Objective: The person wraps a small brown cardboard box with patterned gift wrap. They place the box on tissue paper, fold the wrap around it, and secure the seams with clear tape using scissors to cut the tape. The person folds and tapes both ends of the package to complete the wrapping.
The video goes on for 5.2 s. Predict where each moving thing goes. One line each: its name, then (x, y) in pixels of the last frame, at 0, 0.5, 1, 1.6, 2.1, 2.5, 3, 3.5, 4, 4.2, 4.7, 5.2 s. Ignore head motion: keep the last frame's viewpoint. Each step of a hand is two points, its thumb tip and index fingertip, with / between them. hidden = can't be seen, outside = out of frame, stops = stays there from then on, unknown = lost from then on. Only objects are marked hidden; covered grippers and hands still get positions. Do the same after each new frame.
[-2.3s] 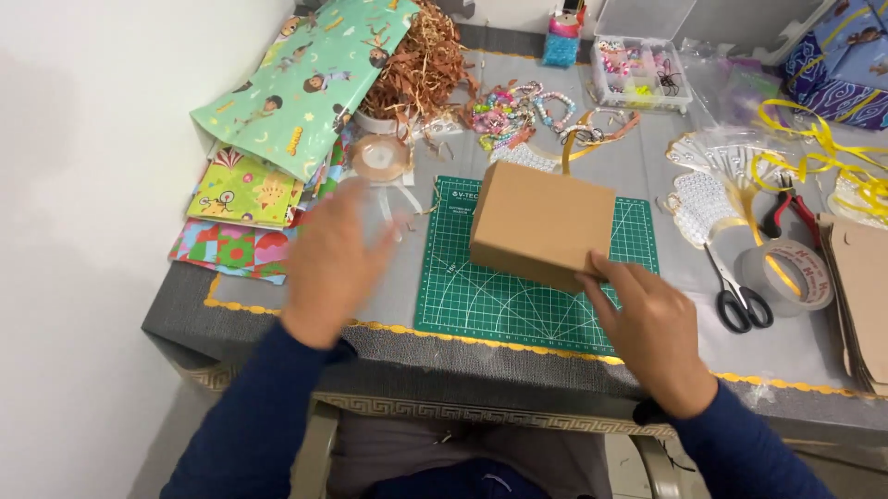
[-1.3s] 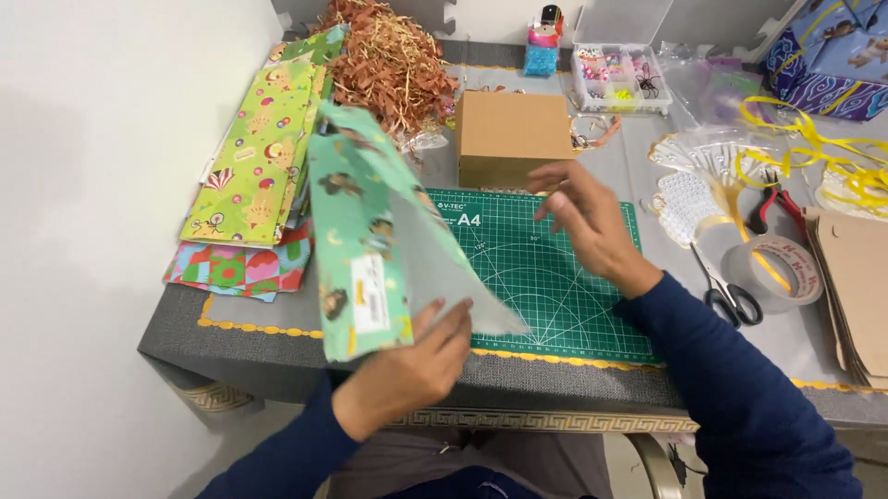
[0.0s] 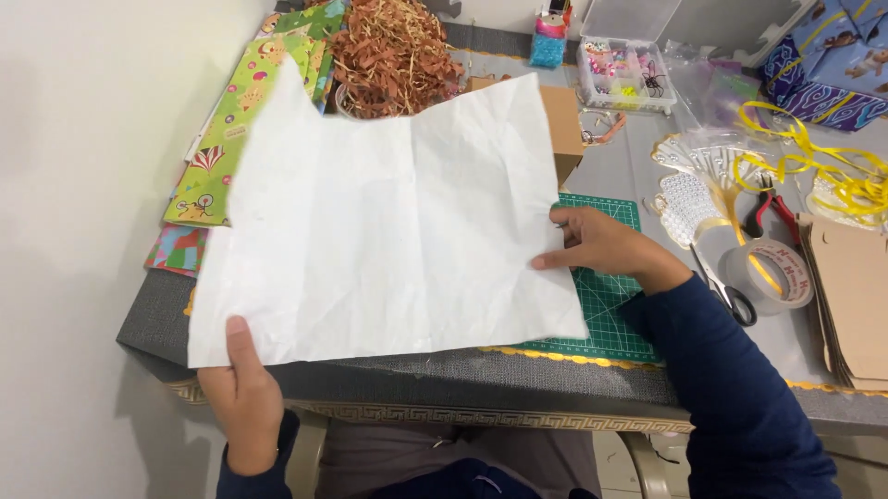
small brown cardboard box: (558, 128) (558, 128) (532, 130) (514, 131) (562, 190) (538, 264) (545, 263) (543, 263) (537, 266) stops
mint green patterned wrapping paper with white back: (388, 236) (374, 261) (396, 266) (344, 262) (458, 276) (481, 269) (544, 249) (544, 249) (549, 212) (548, 211) (544, 205) (556, 204)
left hand: (236, 323)/(218, 293) (206, 156)/(200, 230) (237, 92)/(210, 161) (158, 237)/(179, 233) (322, 159)/(324, 151) unknown
right hand: (535, 265)/(526, 247) (537, 159)/(595, 72) (565, 113)/(580, 88) (542, 171)/(553, 90) (624, 246)/(612, 147) (590, 327)/(574, 231) (593, 326)/(583, 233) (593, 327)/(580, 237) (594, 332)/(597, 311) (607, 319)/(607, 320) (596, 315)/(606, 317) (605, 313)/(612, 315)

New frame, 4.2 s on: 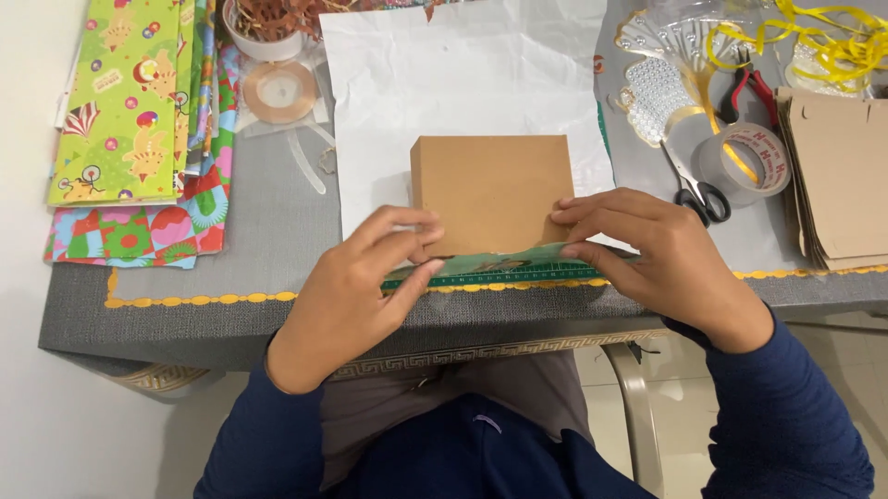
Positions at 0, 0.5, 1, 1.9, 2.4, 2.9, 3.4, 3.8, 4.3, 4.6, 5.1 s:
mint green patterned wrapping paper with white back: (472, 130) (471, 123) (490, 119) (483, 120) (474, 126) (483, 128) (488, 129) (492, 128) (485, 177) stops
roll of clear tape: (744, 162) (744, 162) (744, 162) (744, 162) (744, 162) (744, 162) (744, 162) (744, 162) (731, 169) (573, 352) (501, 365)
left hand: (436, 264)/(433, 250) (416, 238)/(397, 233) (524, 305)/(530, 258) (504, 273)/(541, 242) (422, 256)/(374, 202) (317, 239)/(286, 203) (434, 283)/(426, 254) (482, 285)/(494, 250) (520, 334)/(523, 305) (509, 386)/(477, 302) (465, 437)/(472, 372)
right hand: (569, 246)/(568, 246) (557, 242)/(568, 243) (566, 239)/(574, 240) (693, 212)/(690, 229) (544, 240)/(542, 252) (543, 244)/(544, 250) (548, 246)/(549, 251) (738, 215)/(739, 189) (752, 229)/(759, 218) (625, 393)/(604, 384) (555, 377)/(538, 305)

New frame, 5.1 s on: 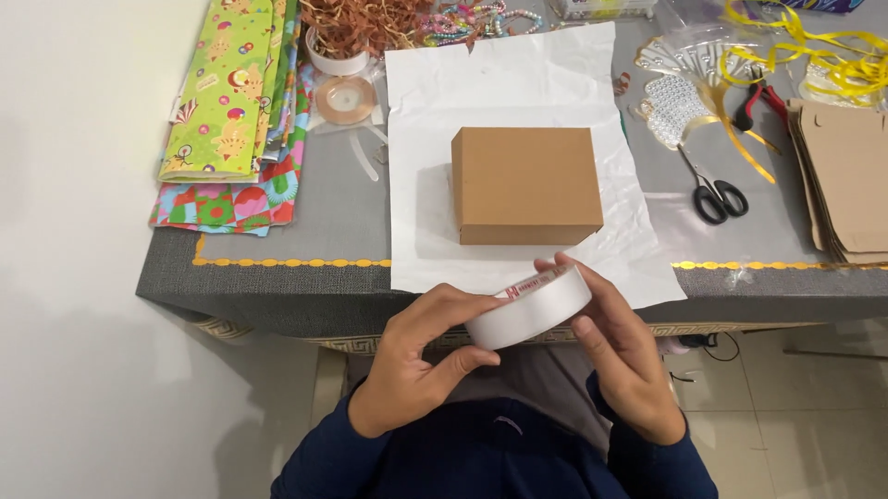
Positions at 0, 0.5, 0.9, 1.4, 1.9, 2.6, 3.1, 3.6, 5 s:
roll of clear tape: (529, 306) (512, 271) (522, 326) (549, 299) (549, 307) (498, 311) stops
left hand: (497, 353)/(504, 302) (498, 321)/(502, 289) (532, 382)/(530, 318) (527, 349)/(528, 325) (497, 325)/(518, 337) (521, 324)/(496, 306) (522, 321)/(499, 303) (520, 319)/(495, 305) (521, 306)/(492, 296)
right hand: (577, 317)/(562, 259) (549, 318)/(538, 286) (546, 348)/(547, 317) (578, 267)/(591, 264) (601, 325)/(609, 277) (538, 313)/(513, 319) (532, 313)/(514, 314) (538, 314)/(516, 307) (540, 312)/(539, 310)

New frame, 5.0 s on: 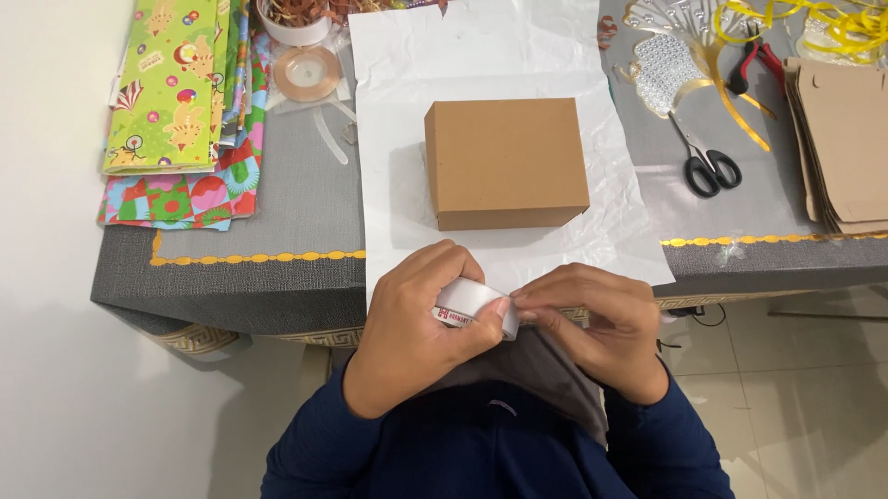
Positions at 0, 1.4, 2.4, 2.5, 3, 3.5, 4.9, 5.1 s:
roll of clear tape: (475, 308) (608, 198) (655, 190) (655, 191) (654, 194) (650, 195) (719, 178) (733, 170)
black-handled scissors: (703, 159) (707, 167) (746, 195) (743, 196) (740, 196) (740, 197) (734, 177) (734, 177)
left hand: (501, 303)/(470, 292) (660, 162)/(644, 166) (687, 171)/(698, 164) (686, 171)/(698, 165) (677, 180)/(690, 170) (672, 180)/(692, 165) (550, 203)/(580, 167) (531, 248)/(569, 219)
right hand: (522, 307)/(521, 305) (717, 164)/(725, 167) (763, 229)/(757, 177) (759, 226)/(755, 177) (751, 221)/(746, 180) (754, 222)/(746, 184) (687, 195)/(741, 124) (638, 194)/(629, 165)

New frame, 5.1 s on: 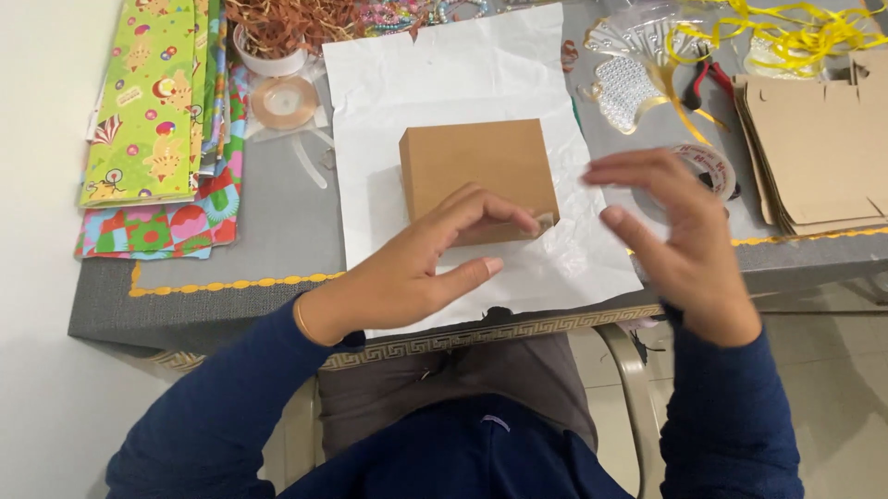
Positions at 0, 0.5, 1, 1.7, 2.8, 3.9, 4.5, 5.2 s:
mint green patterned wrapping paper with white back: (469, 164) (469, 164) (464, 160) (453, 114) stops
left hand: (500, 259)/(534, 231) (492, 297)/(474, 197) (442, 276)/(445, 284) (439, 202)/(432, 205) (512, 242)/(512, 205) (508, 279)/(517, 207) (509, 275)/(515, 210) (503, 270)/(513, 201)
right hand: (599, 204)/(590, 178) (581, 238)/(591, 243) (553, 278)/(534, 259) (535, 199)/(544, 139) (543, 154)/(553, 121) (492, 192)/(500, 200) (491, 203)/(493, 200) (540, 140)/(536, 138)

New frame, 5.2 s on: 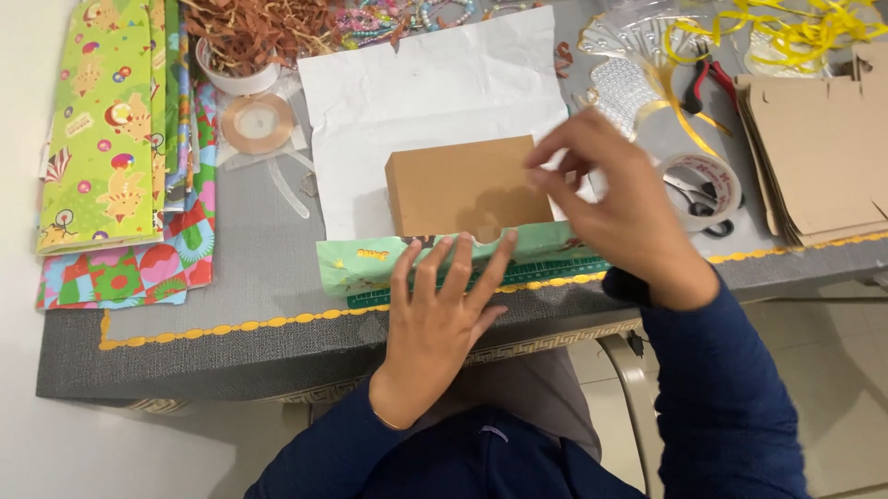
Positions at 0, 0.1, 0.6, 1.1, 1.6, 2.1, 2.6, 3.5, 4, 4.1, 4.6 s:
mint green patterned wrapping paper with white back: (441, 141) (443, 139) (449, 146) (454, 139) (454, 121) (449, 140) (462, 180) (477, 185) (474, 174) (472, 173) (462, 162)
left hand: (503, 303)/(512, 238) (502, 295)/(505, 234) (497, 299)/(490, 241) (497, 288)/(490, 235) (468, 300)/(480, 271) (478, 263)/(489, 247) (471, 250)/(487, 234) (470, 244)/(469, 225) (471, 227)/(478, 227) (472, 231)/(479, 228) (454, 210)/(475, 211)
right hand: (539, 175)/(535, 174) (601, 175)/(597, 178) (651, 270)/(646, 275) (672, 250)/(689, 244) (632, 154)/(628, 129) (439, 62)/(434, 34) (521, 162)/(503, 159) (506, 236)/(499, 232) (506, 228)/(500, 239) (510, 227)/(500, 233) (655, 192)/(672, 179)

